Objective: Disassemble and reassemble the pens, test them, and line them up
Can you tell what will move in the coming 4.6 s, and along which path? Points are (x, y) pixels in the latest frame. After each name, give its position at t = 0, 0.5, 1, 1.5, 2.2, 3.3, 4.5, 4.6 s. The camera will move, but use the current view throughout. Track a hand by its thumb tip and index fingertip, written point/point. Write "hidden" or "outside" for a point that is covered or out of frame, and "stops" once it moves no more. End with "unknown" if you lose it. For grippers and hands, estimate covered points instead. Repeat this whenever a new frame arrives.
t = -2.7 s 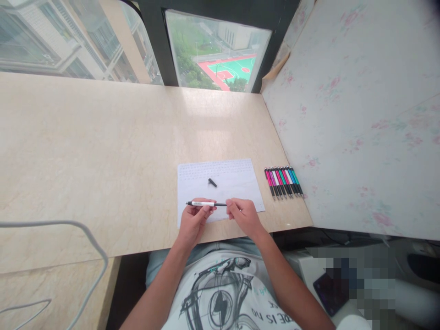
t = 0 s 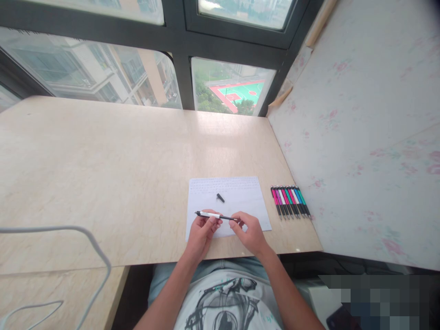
black pen grip sleeve: (221, 197) (221, 197) (221, 197) (224, 197) (235, 216) (225, 217) stops
small silver pen tip: hidden hidden hidden (217, 198) (217, 198) (224, 203) (236, 212) (236, 212)
right hand: (231, 222)/(230, 225) (232, 219)/(230, 228) (238, 208)/(233, 216) (229, 203)/(227, 202) (241, 219)/(238, 217) (224, 205)/(222, 208) (237, 212)/(233, 212) (236, 214)/(232, 212)

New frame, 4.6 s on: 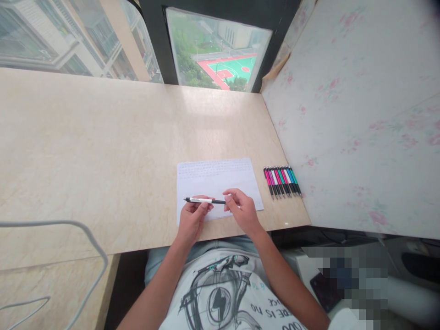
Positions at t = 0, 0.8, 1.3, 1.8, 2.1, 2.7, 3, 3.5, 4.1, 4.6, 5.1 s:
white and black click pen: (206, 201) (205, 201) (203, 198) (244, 201) (238, 176) (232, 179) (236, 184) (221, 195) (221, 190) (230, 191) (239, 187)
black pen grip sleeve: (219, 202) (218, 200) (211, 209) hidden hidden hidden hidden (219, 210) (217, 205) (224, 204) (231, 197)
left hand: (207, 203)/(207, 199) (207, 202)/(207, 199) (206, 201)/(207, 198) (207, 202)/(212, 200) (210, 204)/(214, 203) (212, 204)/(215, 202) (212, 203)/(215, 201) (214, 207)/(218, 205) (217, 210)/(214, 204) (211, 204)/(213, 202) (210, 204)/(212, 202)
right hand: (227, 198)/(223, 196) (226, 199)/(229, 211) (216, 214)/(213, 216) (226, 194)/(225, 193) (225, 170)/(225, 179) (221, 170)/(219, 170) (228, 176)/(218, 177) (213, 193)/(225, 167) (215, 193)/(222, 168) (227, 190)/(236, 169) (236, 185)/(249, 167)

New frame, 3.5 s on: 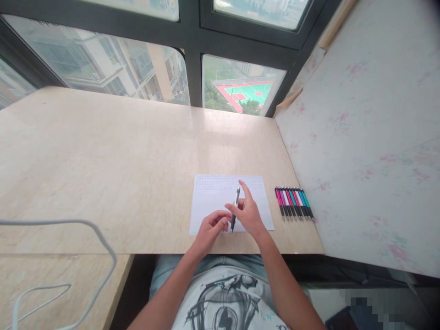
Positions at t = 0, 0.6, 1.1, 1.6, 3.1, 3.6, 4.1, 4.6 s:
white and black click pen: (235, 208) (235, 203) (244, 205) (252, 202) (247, 191) stops
black pen grip sleeve: (233, 222) (231, 216) (238, 216) (245, 211) hidden hidden hidden hidden
right hand: (228, 205)/(240, 182) (230, 205)/(238, 182) (241, 203)/(251, 185) (250, 200)/(263, 184) (237, 183)/(239, 193) stops

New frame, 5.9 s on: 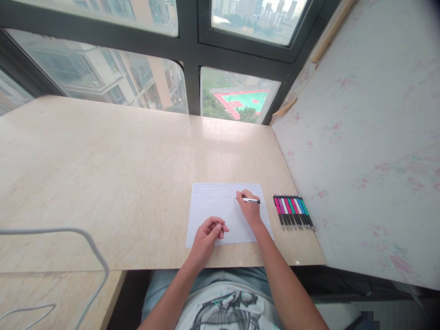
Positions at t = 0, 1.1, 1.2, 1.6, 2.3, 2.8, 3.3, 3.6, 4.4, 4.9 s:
white and black click pen: (249, 200) (257, 211) (259, 213) (246, 215) (234, 225) (274, 209) (272, 208) (275, 207) (277, 210) (277, 210)
left hand: (222, 225)/(224, 224) (223, 226)/(225, 225) (224, 226)/(225, 225) (225, 227)/(227, 226) (226, 227)/(227, 226) (225, 226)/(227, 226) (225, 226)/(227, 226) (224, 225)/(226, 226) (227, 227)/(228, 227) (229, 232)/(227, 246)
right hand: (239, 192)/(240, 201) (253, 207)/(260, 196) (254, 208)/(259, 196) (241, 214)/(250, 197) (236, 232)/(234, 226) (275, 214)/(274, 212) (275, 213)/(275, 215) (276, 212)/(277, 216) (258, 215)/(261, 226) (230, 233)/(232, 250)

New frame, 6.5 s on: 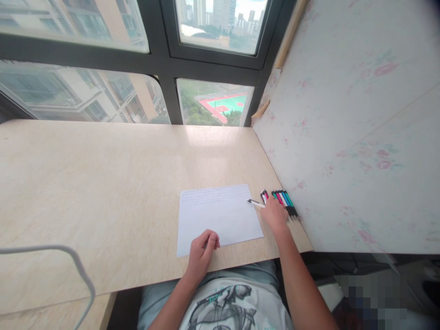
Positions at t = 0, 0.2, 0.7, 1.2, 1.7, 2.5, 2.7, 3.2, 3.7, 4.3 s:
white and black click pen: (259, 204) (260, 201) (202, 232) (197, 233) hidden hidden hidden hidden hidden hidden
bunch of pink, purple and white pens: (266, 199) (264, 198) (209, 231) (203, 235) (156, 208) (145, 213) (140, 219) (141, 214) (145, 212) (145, 212)
bunch of teal, blue, pink and white pens: (285, 201) (285, 201) (285, 201) (282, 201) (278, 196) (153, 200) (140, 205) (142, 205) (149, 203) (149, 203)
left hand: (216, 234)/(218, 246) (214, 234)/(217, 245) (215, 225)/(224, 221) (207, 225)/(210, 219) (157, 215)/(157, 205) (151, 220)/(142, 207) (150, 221)/(141, 209) (151, 221)/(139, 213) (146, 225)/(134, 218) (146, 236)/(146, 230)
right hand: (268, 206)/(269, 202) (264, 207)/(267, 204) (214, 242)/(209, 226) (281, 207)/(290, 201) (278, 202)/(284, 199) (157, 208)/(159, 200) (146, 210)/(146, 200) (154, 209)/(153, 201) (186, 208)/(182, 199) (266, 213)/(265, 209)

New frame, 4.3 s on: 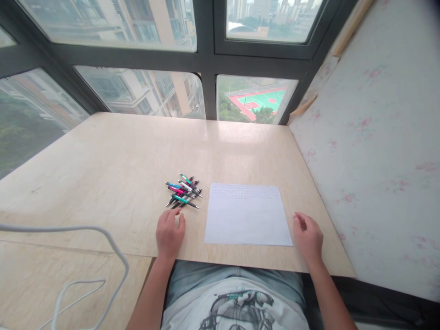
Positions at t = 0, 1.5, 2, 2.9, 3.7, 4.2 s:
teal and black click pen: (184, 202) (184, 202) (184, 202) (184, 202) (179, 200) (221, 218)
left hand: (182, 215)/(182, 210) (192, 207)/(191, 203) (241, 228)/(242, 231) (193, 212)/(194, 211) (196, 208)/(194, 210) (242, 227)/(241, 223)
right hand: (298, 219)/(296, 215) (298, 217)/(295, 212) (264, 220)/(261, 226) (258, 221)/(256, 224) (258, 221)/(256, 224) (259, 223)/(254, 229)

